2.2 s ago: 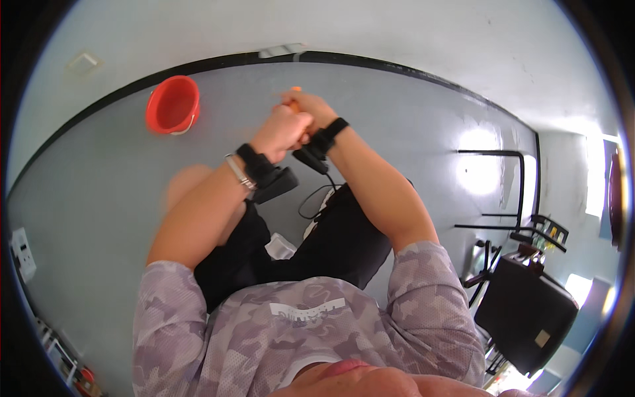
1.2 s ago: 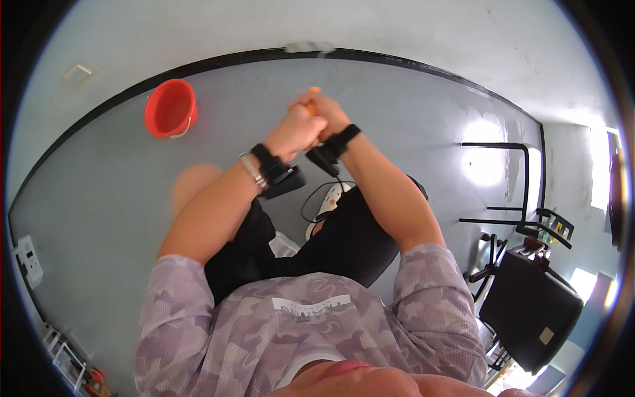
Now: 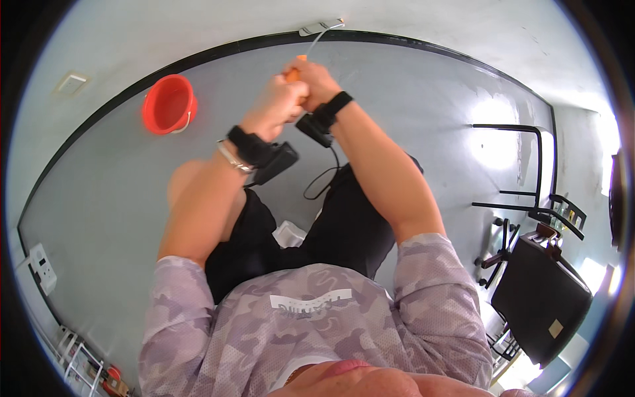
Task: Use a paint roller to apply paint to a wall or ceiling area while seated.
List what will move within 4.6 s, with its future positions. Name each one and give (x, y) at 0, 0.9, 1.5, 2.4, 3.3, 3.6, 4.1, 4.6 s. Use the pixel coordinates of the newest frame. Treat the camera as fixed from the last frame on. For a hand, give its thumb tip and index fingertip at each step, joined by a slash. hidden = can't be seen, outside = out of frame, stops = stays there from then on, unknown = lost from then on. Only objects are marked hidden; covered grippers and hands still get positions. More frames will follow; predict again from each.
paint roller with orange handle: (306, 55) (308, 52) (281, 76) (298, 69) (286, 59) (276, 61) (292, 53) (189, 91)
left hand: (306, 88)/(299, 91) (302, 83)/(299, 82) (272, 129)/(271, 131) (301, 109)/(293, 110) (278, 94)/(263, 101) (294, 88)/(283, 94) (284, 80)/(277, 86) (225, 119)/(224, 122)
right hand: (286, 70)/(282, 72) (289, 59)/(283, 66) (251, 106)/(253, 115) (279, 101)/(283, 101) (262, 95)/(266, 94) (270, 89)/(272, 90) (274, 83)/(273, 80) (188, 105)/(196, 112)

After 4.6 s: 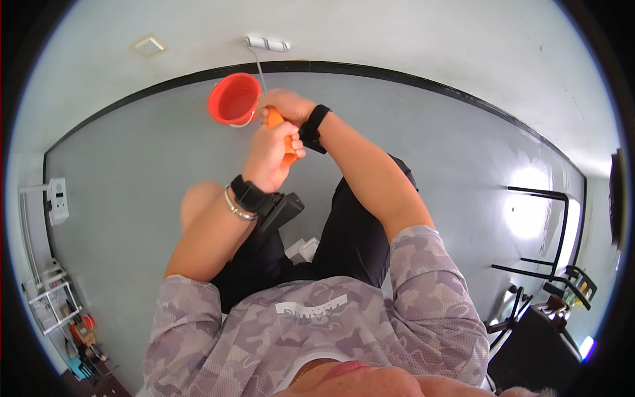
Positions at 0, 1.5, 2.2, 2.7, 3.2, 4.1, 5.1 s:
paint roller with orange handle: (265, 89) (282, 88) (303, 89) (236, 85) (295, 90) (293, 92) (280, 92)
left hand: (291, 123)/(290, 126) (317, 123)/(313, 124) (347, 127)/(341, 127) (280, 118)/(278, 117) (329, 125)/(325, 126) (317, 122)/(316, 124) (302, 120)/(300, 121)
right hand: (258, 102)/(264, 111) (289, 98)/(294, 98) (312, 98)/(312, 97) (242, 93)/(248, 93) (297, 97)/(304, 96) (296, 96)/(300, 95) (286, 99)/(288, 99)

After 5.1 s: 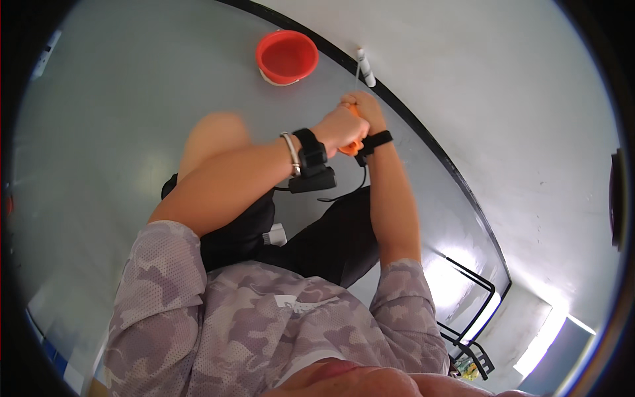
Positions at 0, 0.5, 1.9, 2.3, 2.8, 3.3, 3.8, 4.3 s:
paint roller with orange handle: (355, 89) (358, 90) (335, 65) (388, 113) (352, 67) (401, 124) (382, 83) (462, 163)
left hand: (367, 130)/(362, 128) (371, 137)/(362, 129) (360, 117)/(355, 116) (393, 163)/(390, 163) (369, 147)/(366, 135) (392, 195)/(390, 177) (368, 185)/(368, 158) (395, 200)/(405, 175)
right hand: (347, 95)/(349, 96) (355, 99)/(353, 104) (336, 75)/(336, 78) (381, 117)/(384, 121) (338, 83)/(341, 88) (389, 134)/(389, 135) (364, 111)/(362, 111) (428, 160)/(429, 159)

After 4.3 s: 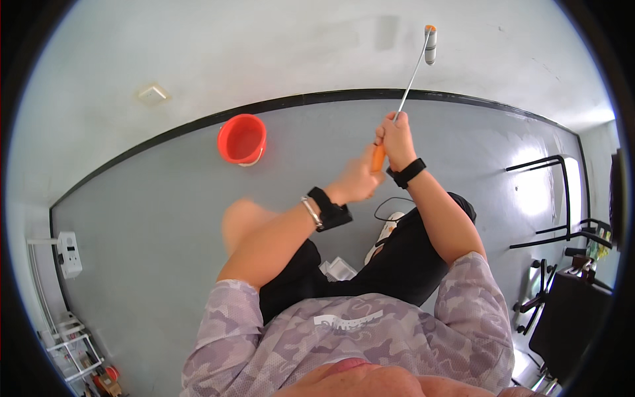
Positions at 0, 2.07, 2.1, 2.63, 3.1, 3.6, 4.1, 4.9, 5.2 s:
paint roller with orange handle: (407, 92) (216, 147) (215, 152) (275, 170) (284, 173) (287, 196) (290, 197) (304, 193) (301, 168)
left hand: (380, 173)/(375, 146) (188, 201)/(180, 214) (185, 205)/(177, 218) (248, 213)/(244, 221) (276, 211)/(275, 219) (281, 237)/(283, 247) (297, 238)/(297, 243) (299, 243)/(294, 245) (306, 215)/(301, 216)
right hand: (382, 118)/(384, 116) (364, 198)/(360, 184) (363, 200)/(359, 185) (353, 240)/(345, 228) (357, 240)/(352, 226) (358, 243)/(354, 232) stops

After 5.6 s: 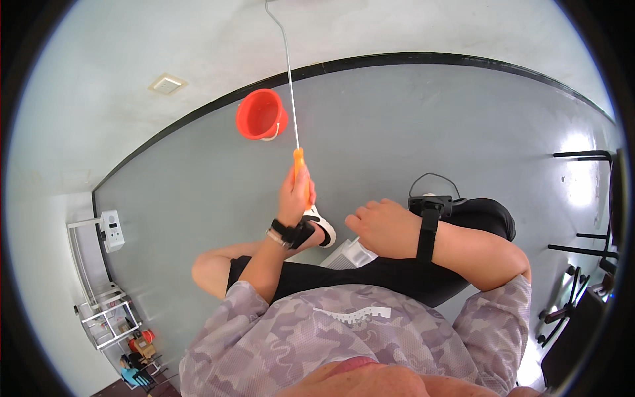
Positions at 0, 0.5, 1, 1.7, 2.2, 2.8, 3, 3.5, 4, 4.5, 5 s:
paint roller with orange handle: (292, 96) (309, 101) (312, 98) (342, 88) (349, 50) (314, 121) (313, 110) (392, 102) (410, 109) (358, 148) (345, 156)
left hand: (307, 167)/(310, 175) (323, 161)/(328, 169) (327, 155)/(331, 161) (351, 148)/(351, 157) (352, 118)/(351, 126) (324, 161)/(327, 171) (325, 158)/(329, 169) (367, 147)/(361, 159) (394, 137)/(385, 145) (319, 186)/(311, 191) (297, 205)/(289, 210)
right hand: (368, 233)/(363, 224) (377, 231)/(373, 225) (374, 233)/(369, 226) (374, 237)/(371, 227) (375, 238)/(373, 230) (372, 238)/(369, 230) (372, 239)/(369, 231) (371, 238)/(365, 229) (375, 233)/(371, 224) (372, 256)/(372, 250) (377, 265)/(377, 260)

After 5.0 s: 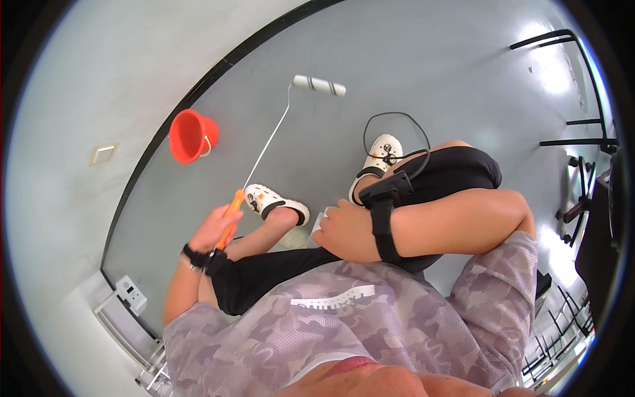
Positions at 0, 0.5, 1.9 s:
paint roller with orange handle: (270, 140) (297, 143) (286, 11)
left hand: (244, 209)/(239, 216) (276, 207)/(273, 215) (264, 70)/(255, 72)
right hand: (336, 241)/(335, 236) (334, 249)/(334, 243) (302, 217)/(302, 213)

